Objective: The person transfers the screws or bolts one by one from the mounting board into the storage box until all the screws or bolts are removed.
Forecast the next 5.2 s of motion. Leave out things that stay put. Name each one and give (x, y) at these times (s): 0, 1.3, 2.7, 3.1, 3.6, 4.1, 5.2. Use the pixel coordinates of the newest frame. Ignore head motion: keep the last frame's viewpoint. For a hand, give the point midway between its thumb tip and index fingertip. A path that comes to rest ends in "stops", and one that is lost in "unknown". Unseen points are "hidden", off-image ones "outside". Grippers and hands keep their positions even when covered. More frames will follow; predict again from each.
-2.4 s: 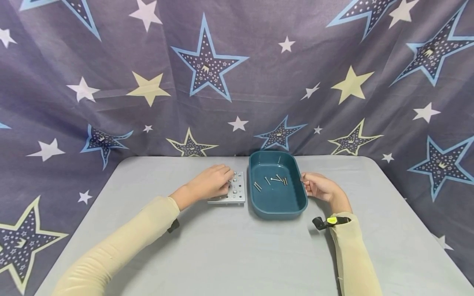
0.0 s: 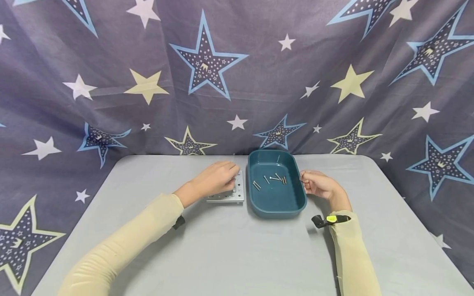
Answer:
small silver screw: (234, 178) (253, 170) hidden hidden hidden (270, 173) (265, 176)
left hand: (228, 177) (247, 169) (261, 170) (261, 170) (263, 166) (265, 168) (259, 171)

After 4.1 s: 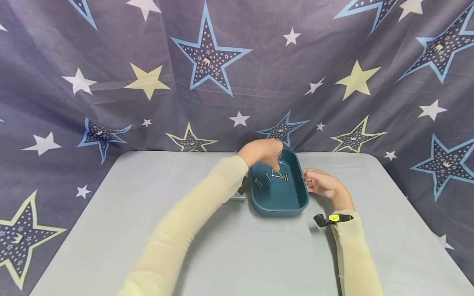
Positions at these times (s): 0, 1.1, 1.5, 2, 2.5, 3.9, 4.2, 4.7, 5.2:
small silver screw: (272, 171) (268, 174) (266, 177) (265, 178) (265, 180) hidden hidden hidden (264, 181)
left hand: (267, 166) (261, 169) (260, 169) (257, 172) (257, 173) (257, 173) (258, 173) (262, 170) (261, 165)

